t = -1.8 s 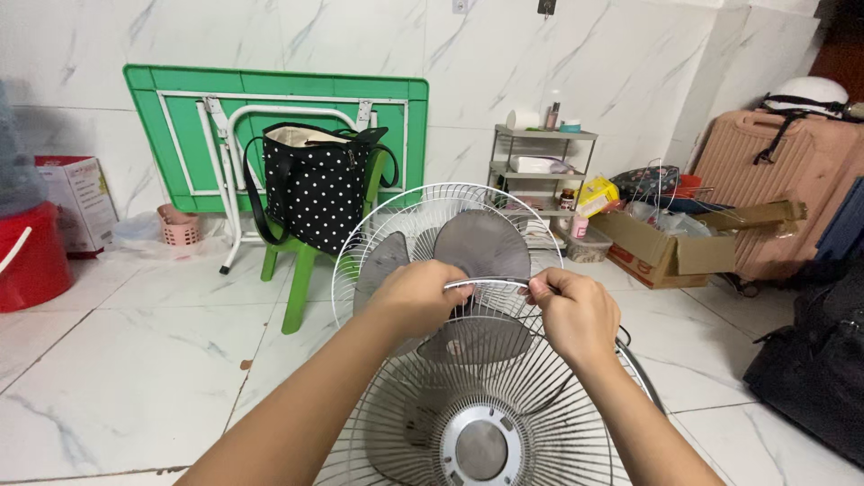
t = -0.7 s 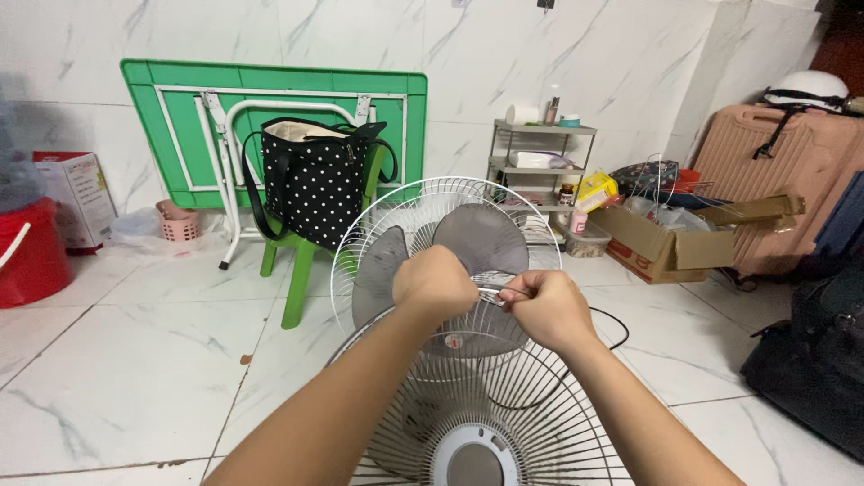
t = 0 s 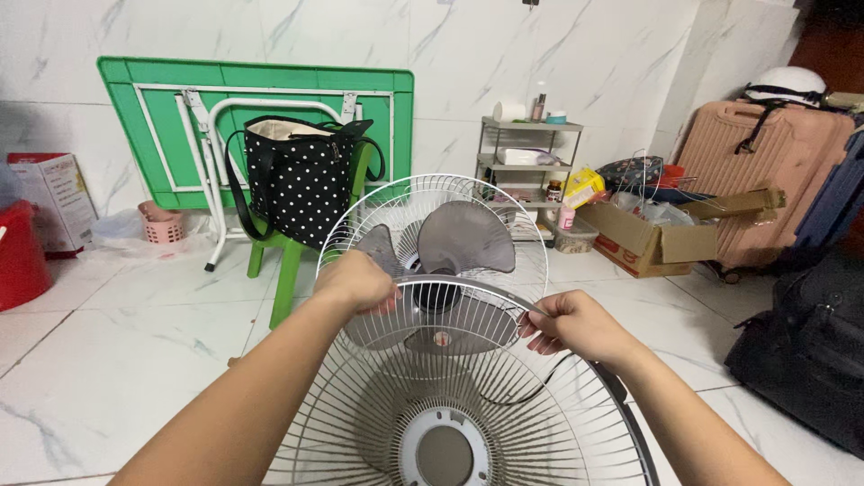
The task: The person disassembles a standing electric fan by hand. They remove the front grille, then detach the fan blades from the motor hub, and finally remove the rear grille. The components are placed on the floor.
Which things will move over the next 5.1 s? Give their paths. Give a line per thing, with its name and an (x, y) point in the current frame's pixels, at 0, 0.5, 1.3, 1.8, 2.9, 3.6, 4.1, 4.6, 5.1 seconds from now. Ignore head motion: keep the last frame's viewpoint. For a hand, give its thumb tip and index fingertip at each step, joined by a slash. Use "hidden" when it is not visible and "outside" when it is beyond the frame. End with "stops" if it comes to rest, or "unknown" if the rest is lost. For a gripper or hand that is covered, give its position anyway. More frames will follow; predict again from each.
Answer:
round wire front fan grille: (445, 432) (458, 453) (461, 448) (466, 451) (474, 437) (465, 457) (458, 454) (468, 449) (457, 431)
left hand: (393, 286)/(392, 300) (473, 318)/(463, 322) (408, 310)/(399, 315) (417, 312)/(408, 315) (394, 323)/(360, 327) (449, 324)/(426, 319) (431, 312)/(412, 308) (417, 305)/(403, 303) (383, 292)/(374, 311)
right hand: (533, 314)/(523, 328) (497, 324)/(494, 337) (522, 321)/(524, 333) (528, 326)/(537, 334) (561, 352)/(558, 358) (486, 310)/(491, 325) (474, 313)/(484, 317) (470, 302)/(480, 306) (510, 299)/(511, 311)

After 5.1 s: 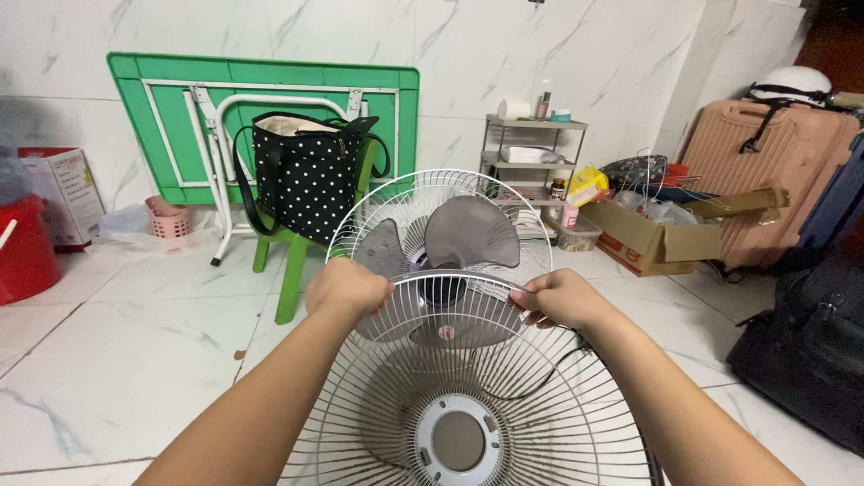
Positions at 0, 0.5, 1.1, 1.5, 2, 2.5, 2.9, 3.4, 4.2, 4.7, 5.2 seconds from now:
round wire front fan grille: (462, 424) (465, 441) (451, 433) (459, 440) (458, 419) (478, 454) (466, 444) (467, 441) (470, 428) (468, 441) (460, 433)
left hand: (391, 287)/(381, 305) (455, 287)/(442, 295) (433, 287)/(427, 283) (433, 291)/(418, 282) (390, 275)/(382, 276) (459, 308)/(443, 305) (455, 304)/(442, 300) (439, 296)/(423, 286) (390, 291)/(390, 294) (467, 292)/(442, 291) (450, 301)/(424, 301)
right hand: (515, 296)/(516, 307) (488, 297)/(489, 307) (488, 292)/(480, 292) (481, 297)/(483, 292) (527, 324)/(525, 320) (508, 328)/(509, 338) (480, 308)/(480, 322) (467, 295)/(475, 294) (526, 306)/(528, 314) (498, 305)/(497, 320) (485, 299)/(482, 309)

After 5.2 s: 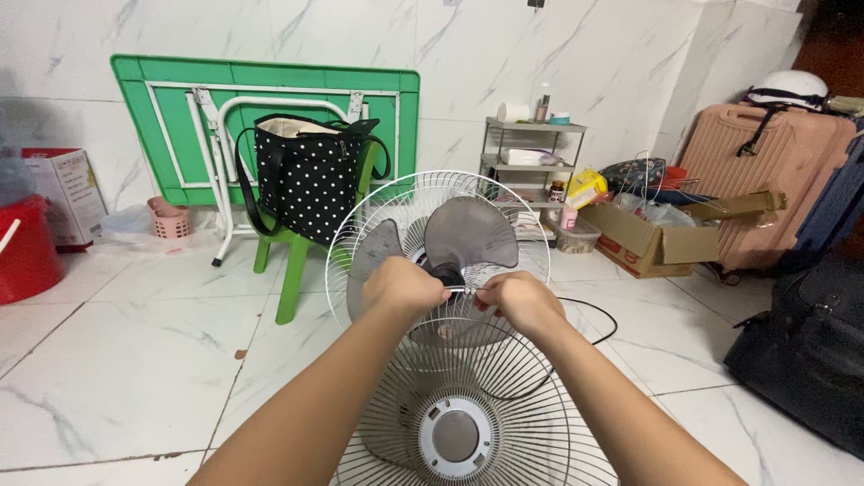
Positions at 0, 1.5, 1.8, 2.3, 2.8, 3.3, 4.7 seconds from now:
round wire front fan grille: (456, 424) (486, 412) (495, 392) (509, 382) (479, 401) (476, 409) (452, 406)
left hand: (447, 296)/(421, 296) (459, 304)/(435, 320) (449, 288)/(431, 304) (424, 277)/(407, 310) (438, 297)/(414, 319) (441, 305)/(422, 321) (443, 308)/(422, 295)
right hand: (481, 294)/(478, 304) (446, 326)/(455, 306) (426, 328)/(443, 292) (411, 325)/(438, 282) (461, 331)/(463, 302) (402, 383)/(413, 346) (460, 302)/(448, 271)

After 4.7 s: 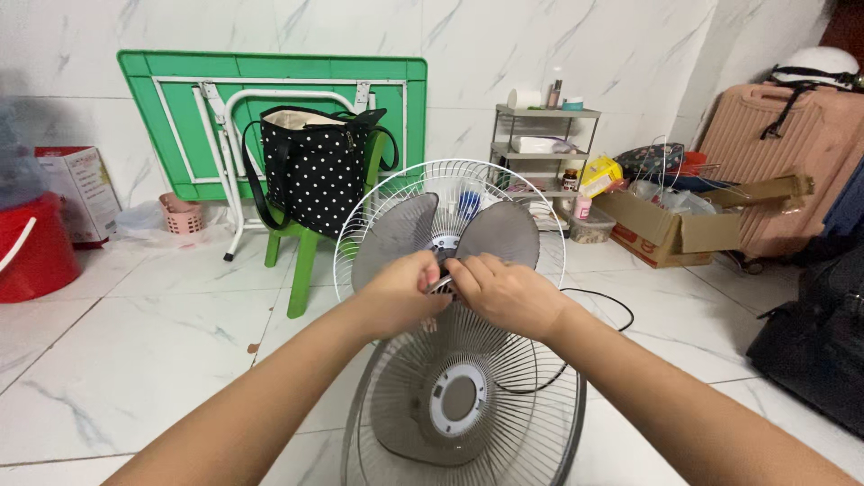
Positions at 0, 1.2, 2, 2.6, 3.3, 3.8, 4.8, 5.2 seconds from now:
round wire front fan grille: (462, 397) (458, 404) (450, 405) (455, 397) (445, 385) (448, 377) (442, 402) (432, 403)
left hand: (451, 298)/(429, 286) (439, 287)/(435, 291) (452, 287)/(446, 293) (440, 302)/(419, 282) (467, 296)/(467, 290) (452, 330)/(445, 278) (462, 342)/(452, 298) (457, 340)/(454, 299)
right hand: (468, 292)/(456, 260) (462, 288)/(478, 281) (467, 295)/(485, 287) (478, 293)/(494, 293) (480, 292)/(496, 297) (502, 256)/(518, 288) (487, 310)/(528, 319) (486, 307)/(530, 316)

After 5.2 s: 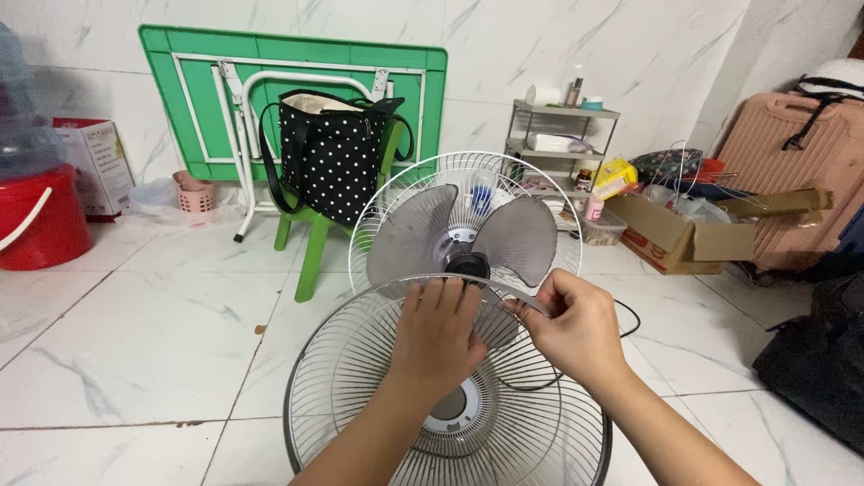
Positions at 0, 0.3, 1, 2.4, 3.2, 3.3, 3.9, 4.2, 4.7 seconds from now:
round wire front fan grille: (447, 398) (453, 404) (428, 405) (470, 398) (477, 386) (475, 388) (481, 382) (490, 391) (462, 385)
left hand: (475, 337)/(475, 296) (479, 333)/(477, 291) (481, 325)/(481, 292) (468, 304)/(479, 316) (478, 288)/(488, 308) (510, 325)/(493, 323) (480, 313)/(464, 324) (478, 303)/(469, 310) (531, 346)/(488, 347)
right hand: (507, 306)/(552, 318) (511, 303)/(555, 309) (497, 289)/(520, 297) (505, 345)/(509, 323) (515, 324)/(514, 337) (522, 322)/(517, 331) (513, 301)/(527, 267) (520, 303)/(506, 283) (506, 281)/(511, 309)

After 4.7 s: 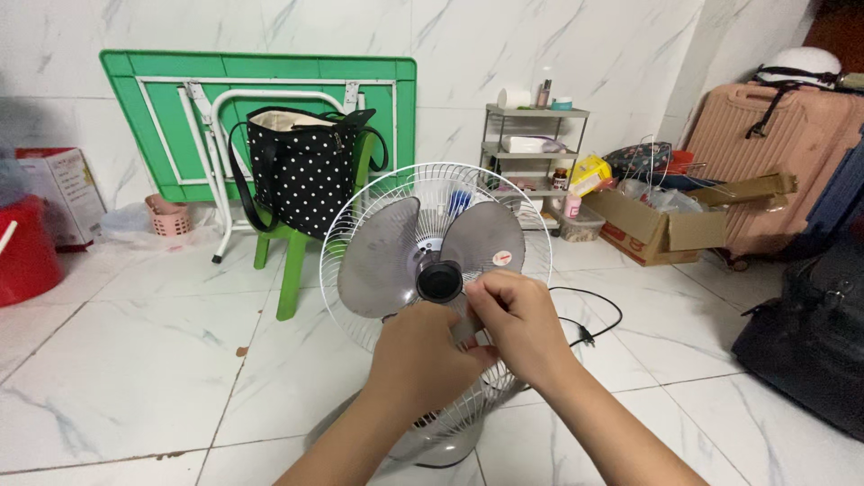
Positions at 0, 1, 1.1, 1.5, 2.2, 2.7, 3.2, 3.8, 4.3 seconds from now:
round wire front fan grille: (432, 398) (445, 423) (447, 425) (435, 435) (446, 438) (432, 441) (445, 426) (444, 422) (437, 428)
left hand: (498, 354)/(456, 358) (472, 384)/(441, 379) (476, 388)/(450, 380) (483, 389)/(460, 380) (490, 404)/(472, 385) (450, 394)/(429, 385) (469, 370)/(463, 360) (488, 407)/(456, 352) (487, 412)/(460, 358)
right hand: (471, 289)/(478, 317) (498, 375)/(485, 360) (494, 375)/(479, 360) (488, 387)/(478, 368) (503, 387)/(497, 375) (479, 405)/(485, 386) (504, 375)/(504, 367) (481, 375)/(495, 357) (481, 376)/(495, 367)

